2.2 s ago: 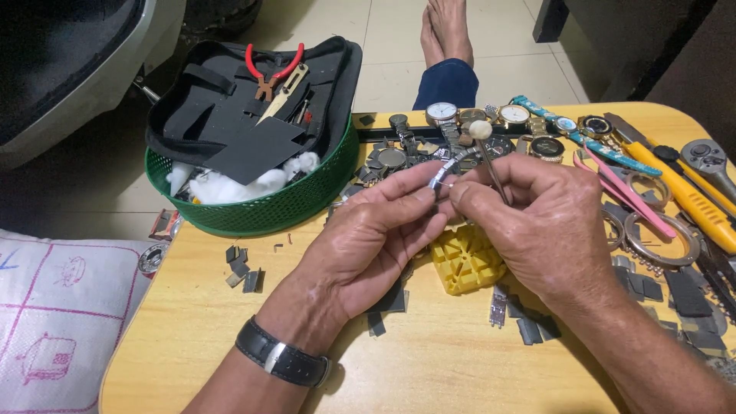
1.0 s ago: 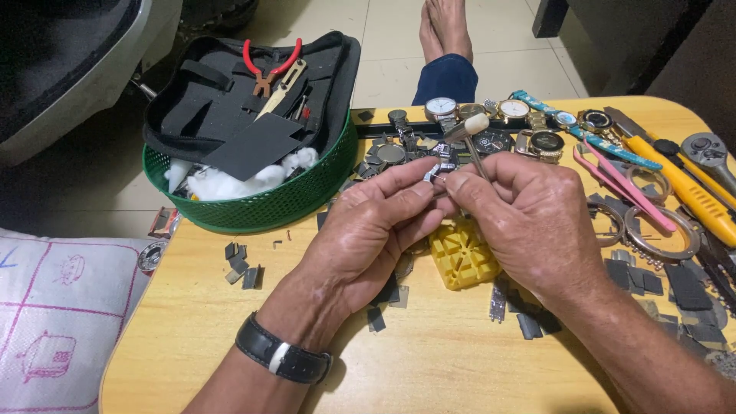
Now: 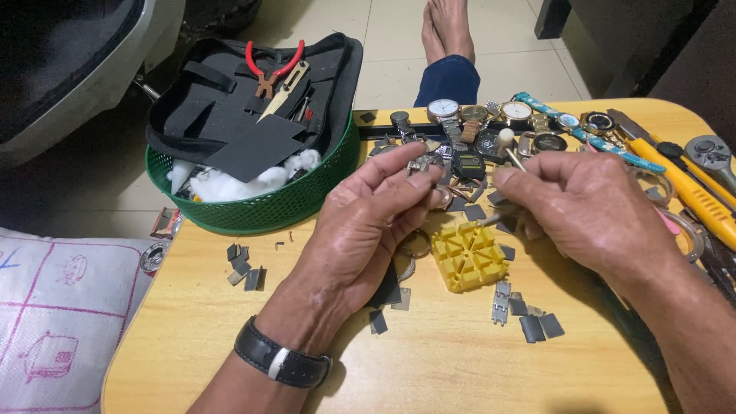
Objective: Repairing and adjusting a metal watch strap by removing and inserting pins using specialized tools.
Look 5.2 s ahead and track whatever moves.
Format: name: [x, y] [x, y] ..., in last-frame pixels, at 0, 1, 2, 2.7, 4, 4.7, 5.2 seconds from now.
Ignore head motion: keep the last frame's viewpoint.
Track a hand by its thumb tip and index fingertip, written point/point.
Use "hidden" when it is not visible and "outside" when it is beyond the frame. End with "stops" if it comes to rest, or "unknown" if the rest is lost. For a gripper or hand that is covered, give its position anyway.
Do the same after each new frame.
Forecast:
silver metal watch strap: [423, 166] [453, 179] [460, 185] [459, 182] [456, 183] [462, 168] [524, 166]
small watchmaker's hammer: [521, 168] [504, 205] stops
left hand: [418, 180]/[421, 143] [431, 191]/[449, 159] [439, 200]/[437, 175] [435, 190]/[448, 165] [414, 171]/[446, 168] [413, 169]/[434, 182] [424, 178]/[417, 195]
right hand: [502, 178]/[514, 214] [493, 169]/[468, 153] [473, 207]/[471, 185] [469, 201]/[468, 189] [465, 200]/[463, 185] [498, 173]/[490, 180] [536, 185]/[535, 180]

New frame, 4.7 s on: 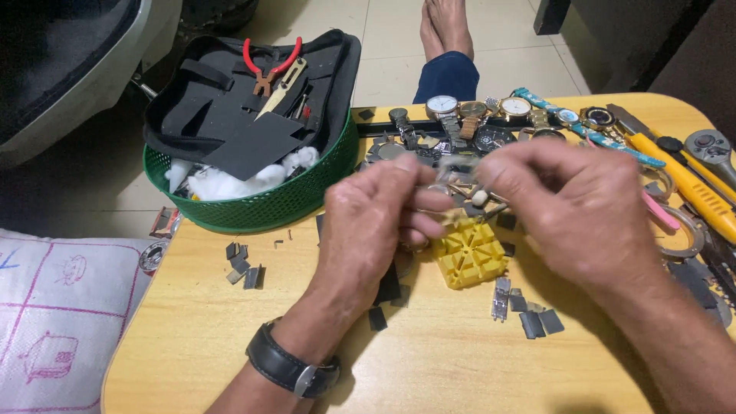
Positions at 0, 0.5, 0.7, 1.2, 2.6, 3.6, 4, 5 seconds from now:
silver metal watch strap: [460, 167] [521, 165] [522, 162] [514, 184] [421, 164] [405, 196] [413, 153] [395, 146]
small watchmaker's hammer: [497, 204] [497, 204] [497, 204] [497, 204] [487, 202] [544, 179] [565, 188] [680, 241]
yellow strap holder block: [469, 253] [469, 253] [470, 255] [439, 231] [423, 233] [405, 223] [383, 239] [383, 239]
left hand: [410, 168]/[432, 181] [422, 177]/[414, 194] [474, 216]/[447, 186] [469, 255]/[443, 191] [413, 132]/[416, 111] [428, 237]/[418, 167] [418, 148]/[410, 117] [381, 132]/[392, 127]
right hand: [496, 172]/[487, 178] [534, 184]/[533, 179] [549, 175]/[543, 170] [512, 209]/[530, 195] [504, 213]/[516, 206] [558, 185]/[572, 186] [500, 190]/[499, 188] [436, 169]/[440, 171]

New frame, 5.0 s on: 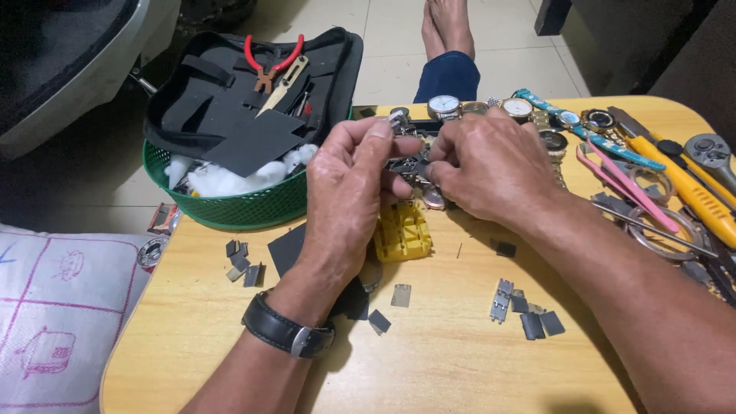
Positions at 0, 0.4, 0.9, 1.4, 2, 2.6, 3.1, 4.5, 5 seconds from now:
silver metal watch strap: [398, 144] [462, 119] [481, 168] [491, 212] [494, 205] [484, 246] [480, 234] [472, 223] [476, 212]
small folded sandpaper piece: [423, 174] [500, 140] [500, 163] [500, 178] [500, 187] [483, 200] [492, 191] [492, 203] [494, 197]
left hand: [385, 130]/[395, 125] [446, 128]/[455, 120] [480, 175]/[475, 180] [507, 217]/[497, 212] [513, 209]/[507, 199] [491, 224]/[511, 194] [476, 218]/[495, 189] [471, 214]/[483, 181] [471, 215]/[475, 184]
right hand: [438, 168]/[443, 170] [522, 144]/[515, 133] [521, 166]/[522, 116] [514, 177]/[493, 184] [521, 177]/[498, 165] [500, 192]/[485, 174] [506, 186]/[497, 186] [509, 194]/[490, 182] [510, 181]/[502, 166]

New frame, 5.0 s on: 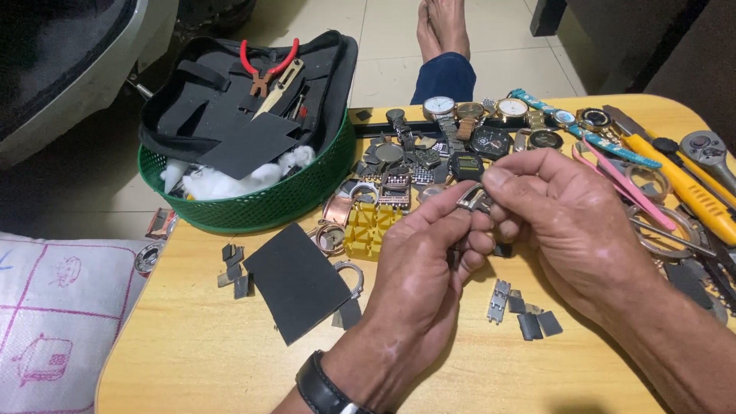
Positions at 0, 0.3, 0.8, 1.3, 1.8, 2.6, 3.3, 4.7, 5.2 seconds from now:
silver metal watch strap: [469, 210] [464, 206] [461, 202] [469, 201] [461, 203] [453, 205] [462, 210] [445, 231] [447, 227]
small folded sandpaper piece: [488, 195] [476, 195] [469, 195] [490, 192] [478, 203] [462, 202] [475, 203] [460, 200] [473, 200]
left hand: [464, 213]/[469, 183] [461, 211]/[475, 180] [463, 216]/[467, 181] [464, 218]/[465, 181] [454, 217]/[461, 183] [455, 216]/[465, 183] [461, 217]/[473, 182] [454, 214]/[478, 195] [451, 218]/[471, 190]
right hand: [502, 180]/[495, 166] [489, 190]/[476, 178] [485, 201]/[479, 190] [504, 176]/[499, 171] [489, 194]/[490, 171] [471, 206]/[469, 184] [484, 194]/[482, 171] [468, 206]/[467, 192] [484, 193]/[486, 183]

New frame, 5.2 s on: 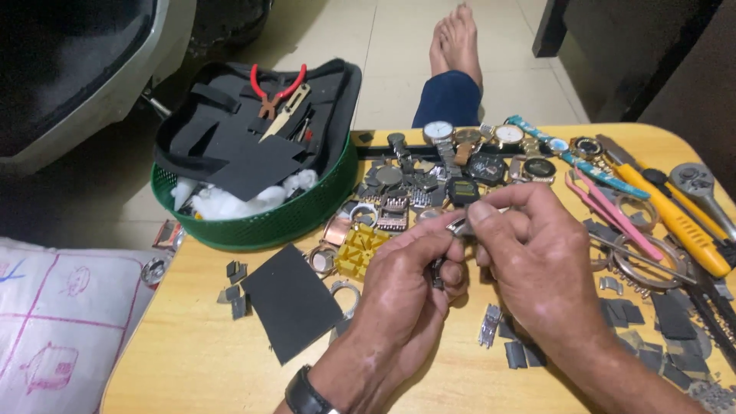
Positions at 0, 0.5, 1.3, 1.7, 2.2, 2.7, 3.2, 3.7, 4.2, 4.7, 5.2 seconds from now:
silver metal watch strap: [444, 247] [440, 256] [442, 249] [441, 248] [445, 243] [456, 228] [461, 224] [464, 216] [460, 219] stops
left hand: [448, 239]/[467, 212] [446, 242]/[466, 214] [450, 236]/[470, 213] [446, 239]/[465, 213] [446, 241]/[468, 215] [445, 236]/[458, 204] [456, 232]/[472, 202] [459, 227]/[474, 203] [456, 228]/[472, 203] [453, 229]/[467, 203] [450, 230]/[463, 202]
right hand: [480, 216]/[482, 206] [472, 228]/[469, 220] [466, 225]/[466, 210] [462, 231]/[460, 219] [467, 223]/[467, 214] [492, 210]/[481, 202] [488, 208]/[476, 239] [491, 202]/[475, 245] [478, 215]/[468, 238] [473, 222]/[460, 236] [472, 225]/[459, 238]

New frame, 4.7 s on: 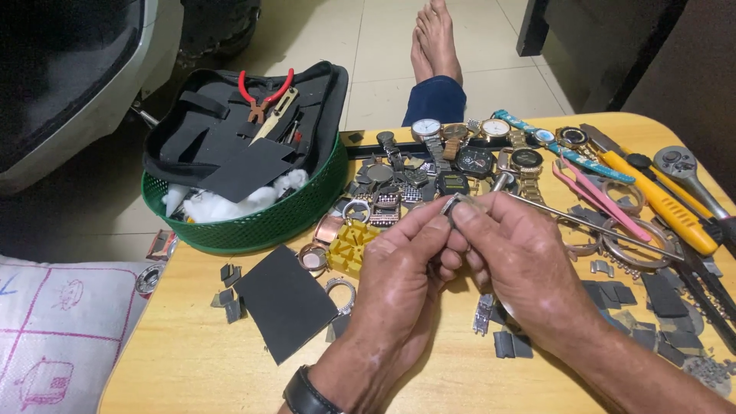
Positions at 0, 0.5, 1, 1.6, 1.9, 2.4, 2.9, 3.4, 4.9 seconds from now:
silver metal watch strap: [449, 209] [448, 211] [450, 211] [447, 213] [451, 215] [452, 213] [451, 225] [451, 231] [441, 217]
small folded sandpaper piece: [454, 213] [453, 214] [454, 213] [455, 205] [459, 209] [468, 209] [465, 209] [470, 201] [453, 212]
left hand: [443, 224]/[457, 198] [440, 225]/[453, 197] [437, 222]/[455, 197] [450, 225]/[457, 194] [455, 233]/[465, 204] [448, 229]/[456, 204] [458, 241]/[463, 207] [464, 244]/[469, 213] [443, 236]/[466, 227]
right hand: [463, 217]/[451, 231] [463, 219]/[451, 234] [461, 221]/[452, 236] [470, 200]/[459, 234] [472, 201]/[461, 228] [485, 203]/[466, 225] [474, 199]/[469, 231] [481, 189]/[474, 223] [461, 229]/[465, 199]

